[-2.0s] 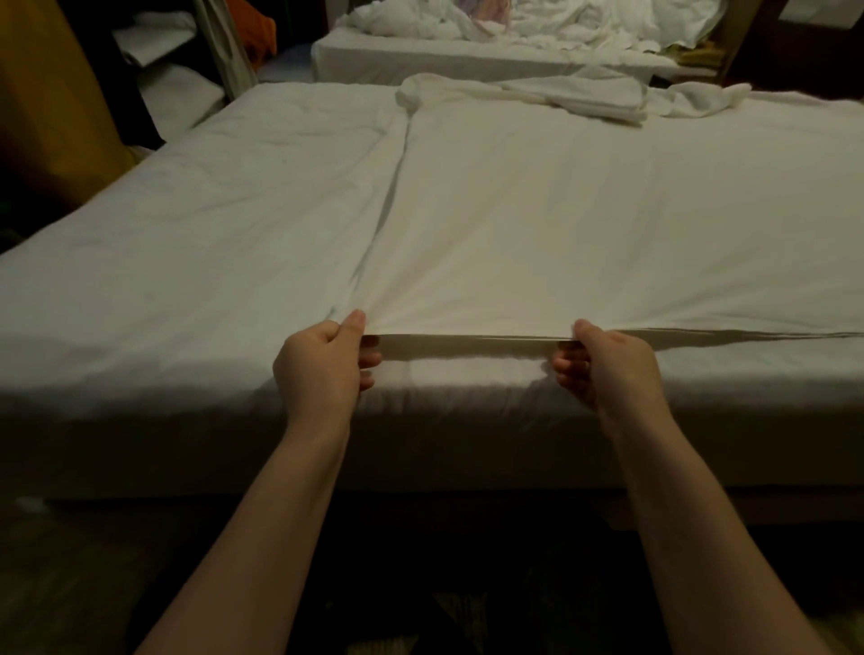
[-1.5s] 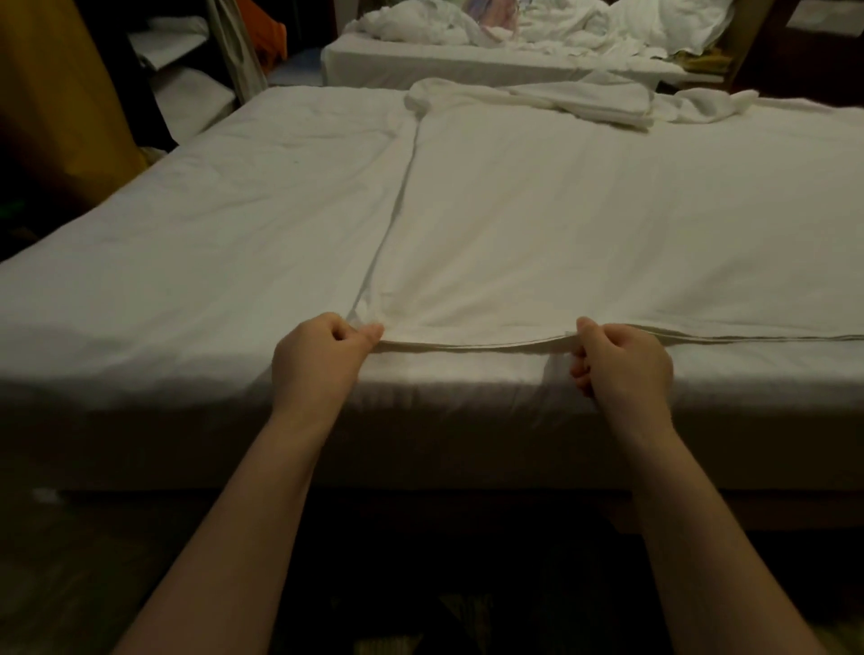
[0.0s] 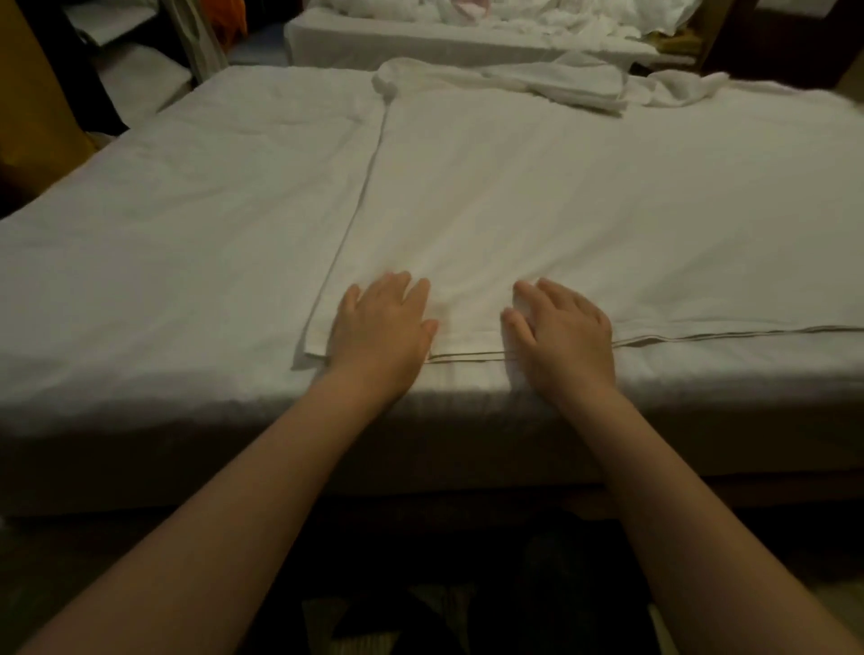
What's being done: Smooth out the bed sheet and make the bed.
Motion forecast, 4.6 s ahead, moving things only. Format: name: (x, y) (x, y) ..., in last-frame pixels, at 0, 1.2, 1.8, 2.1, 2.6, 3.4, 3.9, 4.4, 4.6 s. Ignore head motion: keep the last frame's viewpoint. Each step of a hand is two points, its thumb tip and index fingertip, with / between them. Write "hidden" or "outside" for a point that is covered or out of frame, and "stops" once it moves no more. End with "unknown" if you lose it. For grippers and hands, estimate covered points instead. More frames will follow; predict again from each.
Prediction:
white flat bed sheet: (594, 200) (615, 269) (615, 269) (632, 268) (636, 239) (620, 224) (594, 226) (590, 217) (584, 211)
left hand: (431, 308)/(424, 265) (551, 7)/(544, 38) (545, 138)/(527, 135) (533, 157)/(522, 148) (537, 151)/(523, 150) (603, 77)/(569, 93) (519, 86)/(527, 87) (476, 123)/(493, 119) (468, 131)/(486, 123)
right hand: (512, 302)/(517, 272) (677, 46)/(653, 66) (614, 123)/(613, 121) (606, 98)/(625, 106) (608, 109)/(615, 114) (591, 114)/(589, 114) (596, 122)/(593, 123) (636, 91)/(628, 98) (648, 99)/(640, 108)

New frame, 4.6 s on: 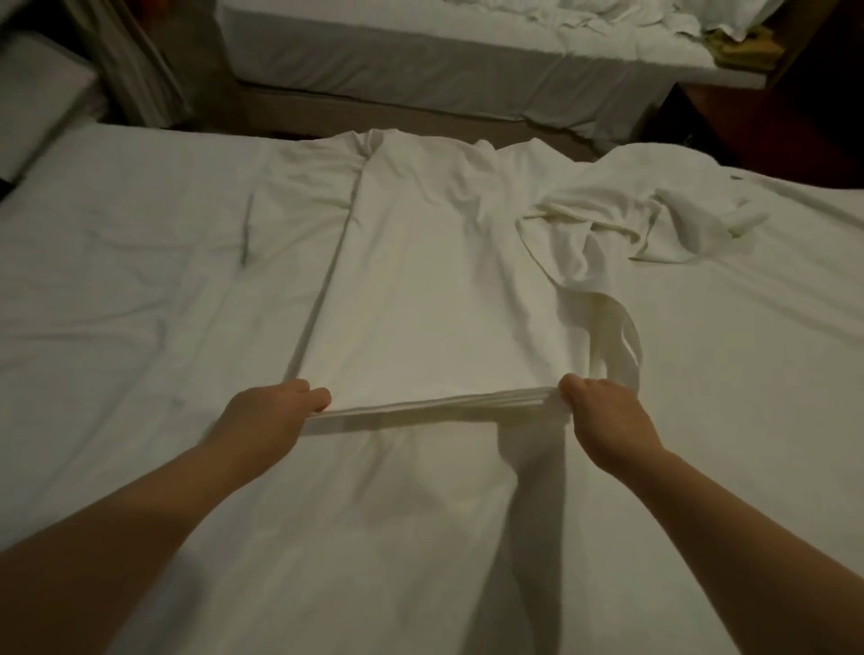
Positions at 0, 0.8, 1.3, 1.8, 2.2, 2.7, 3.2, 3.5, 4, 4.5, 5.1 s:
white flat bed sheet: (553, 331) (513, 404) (469, 425) (459, 436) (458, 442) (457, 465) (506, 515) (504, 537) (497, 541) (504, 549) (524, 566)
left hand: (285, 430)/(314, 420) outside outside outside outside outside outside outside outside outside outside
right hand: (581, 392)/(567, 398) outside outside outside outside outside outside outside outside outside outside

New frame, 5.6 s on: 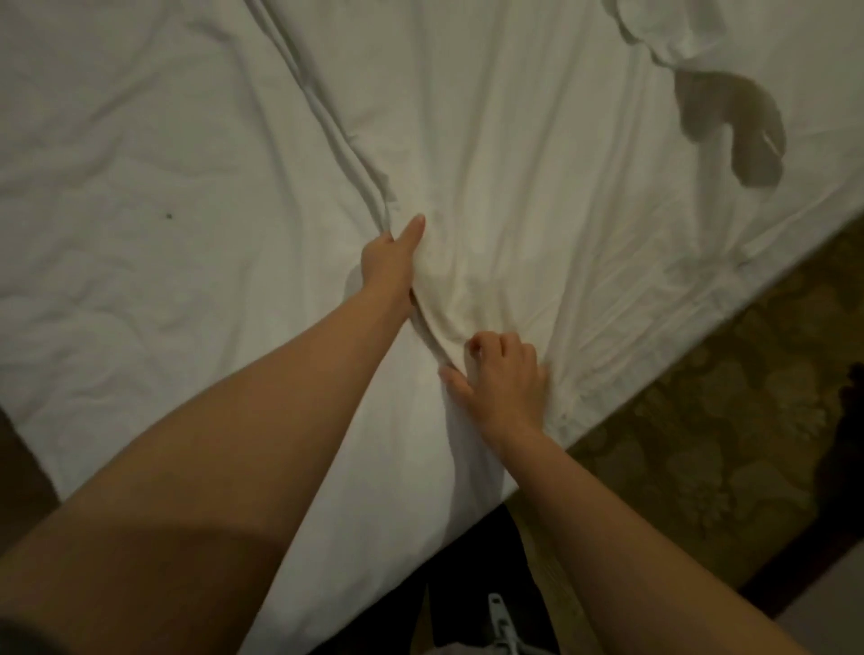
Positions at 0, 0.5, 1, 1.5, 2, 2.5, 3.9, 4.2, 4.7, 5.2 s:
white flat bed sheet: (574, 155) (570, 151) (551, 140) (529, 107) (518, 94) (519, 90) outside outside outside outside
left hand: (424, 222)/(421, 231) (387, 201)/(379, 211) (368, 193)/(380, 210) (375, 138)/(380, 151) (356, 115)/(348, 112) (324, 112)/(315, 133) (299, 16)/(304, 16) (300, 1)/(302, 8) (277, 27)/(266, 42) (272, 16)/(280, 22)
right hand: (445, 366)/(474, 352) (452, 364)/(472, 377) (384, 278)/(401, 267) (392, 248)/(405, 259) (391, 250)/(404, 262) (388, 248)/(402, 260) (335, 40)/(337, 45) (343, 42)/(345, 44) (349, 38)/(346, 42) (338, 57)/(341, 41)

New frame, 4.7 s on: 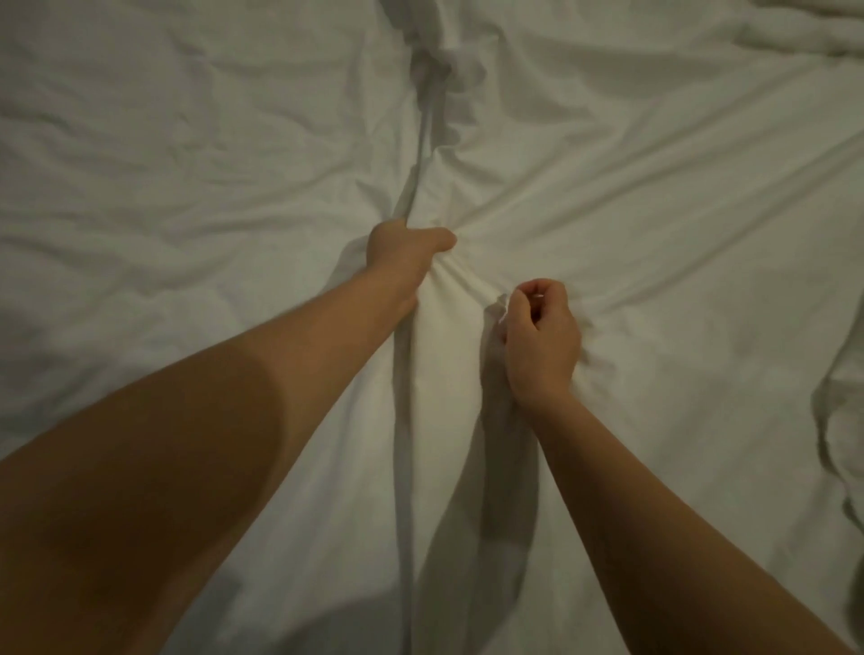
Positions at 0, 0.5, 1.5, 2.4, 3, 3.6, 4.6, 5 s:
white flat bed sheet: (655, 311) (660, 314) (765, 444) (759, 406) (778, 406) (812, 441) (846, 646) outside
left hand: (453, 239)/(433, 234) (453, 237)/(458, 236) (448, 334)/(483, 356) (460, 347)/(428, 352) (456, 349)/(419, 346) (490, 456)/(502, 464) outside outside
right hand: (519, 294)/(514, 296) (497, 299)/(509, 277) outside outside outside outside outside outside

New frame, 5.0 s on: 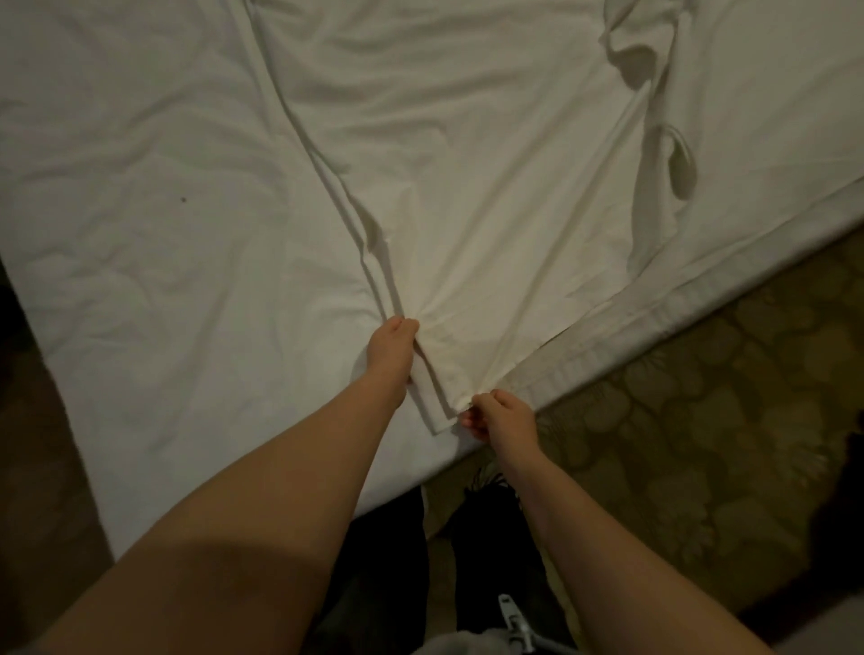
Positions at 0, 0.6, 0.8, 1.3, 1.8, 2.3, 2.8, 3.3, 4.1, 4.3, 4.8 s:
white flat bed sheet: (553, 142) (543, 160) (547, 154) (512, 142) (482, 110) (459, 45) outside outside outside outside outside
left hand: (414, 326)/(418, 334) (403, 342)/(411, 340) (400, 320)/(409, 321) (382, 224)/(395, 233) (348, 163)/(352, 162) (314, 81)/(317, 80) outside outside outside outside/(226, 22) outside
right hand: (474, 403)/(476, 411) (460, 421)/(471, 432) (473, 398)/(483, 413) (379, 274)/(405, 239) (362, 257)/(364, 233) (345, 96)/(345, 90) (345, 26)/(351, 13) (340, 29)/(349, 18) (333, 24)/(346, 21) (343, 14)/(345, 1) outside

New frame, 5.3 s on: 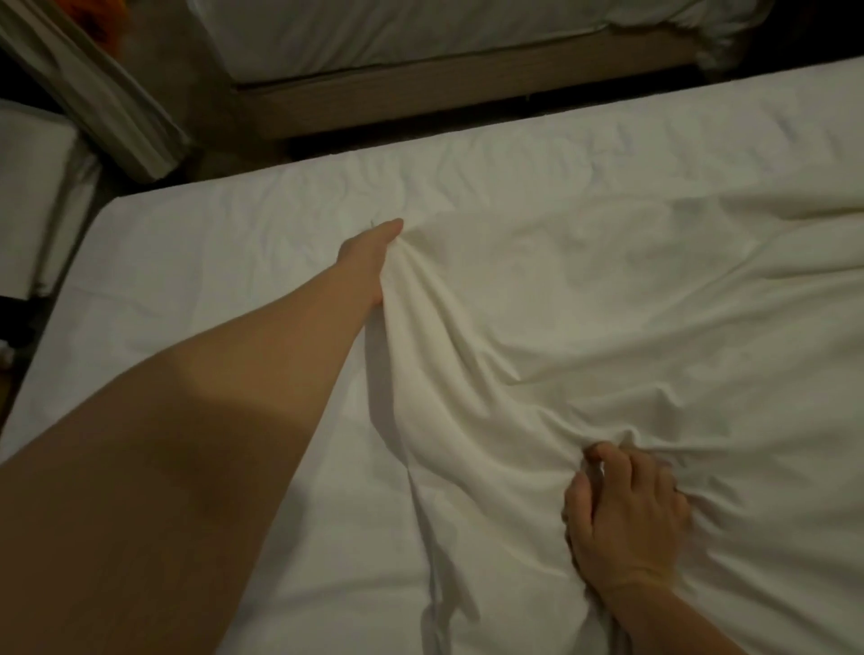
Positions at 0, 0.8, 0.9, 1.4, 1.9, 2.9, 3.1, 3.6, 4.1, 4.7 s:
white flat bed sheet: (648, 412) (650, 417) (647, 409) (631, 369) (611, 366) (615, 378) (618, 385) (615, 387) (661, 438) (723, 476)
left hand: (409, 226)/(403, 239) (401, 244)/(405, 254) unknown
right hand: (580, 475)/(595, 447) (578, 477)/(593, 452) (583, 466)/(591, 451) (538, 325)/(550, 305) (539, 328)/(553, 308) (538, 330)/(554, 309) (539, 330)/(554, 309) (537, 328)/(553, 305) (543, 341)/(556, 303) (598, 411)/(610, 366)

